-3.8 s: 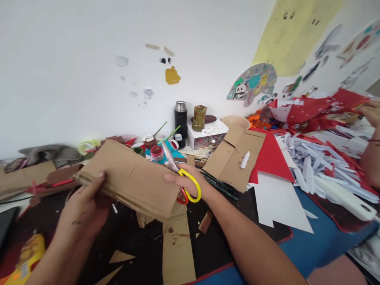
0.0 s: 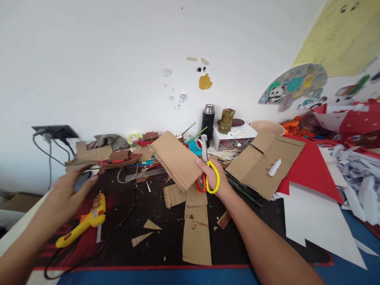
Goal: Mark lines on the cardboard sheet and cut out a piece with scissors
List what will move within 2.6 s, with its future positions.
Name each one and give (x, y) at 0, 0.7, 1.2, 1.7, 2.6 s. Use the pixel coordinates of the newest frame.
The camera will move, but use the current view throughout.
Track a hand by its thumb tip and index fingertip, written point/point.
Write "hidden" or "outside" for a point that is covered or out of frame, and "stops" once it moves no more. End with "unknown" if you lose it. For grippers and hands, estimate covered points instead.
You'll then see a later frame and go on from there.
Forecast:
folded brown cardboard sheet: (176, 160) (168, 162) (166, 156) (167, 154) (167, 152)
left hand: (105, 176)/(98, 169) (155, 158)/(157, 162) (143, 153)/(148, 157) (136, 153)/(140, 157) (143, 154)/(145, 158)

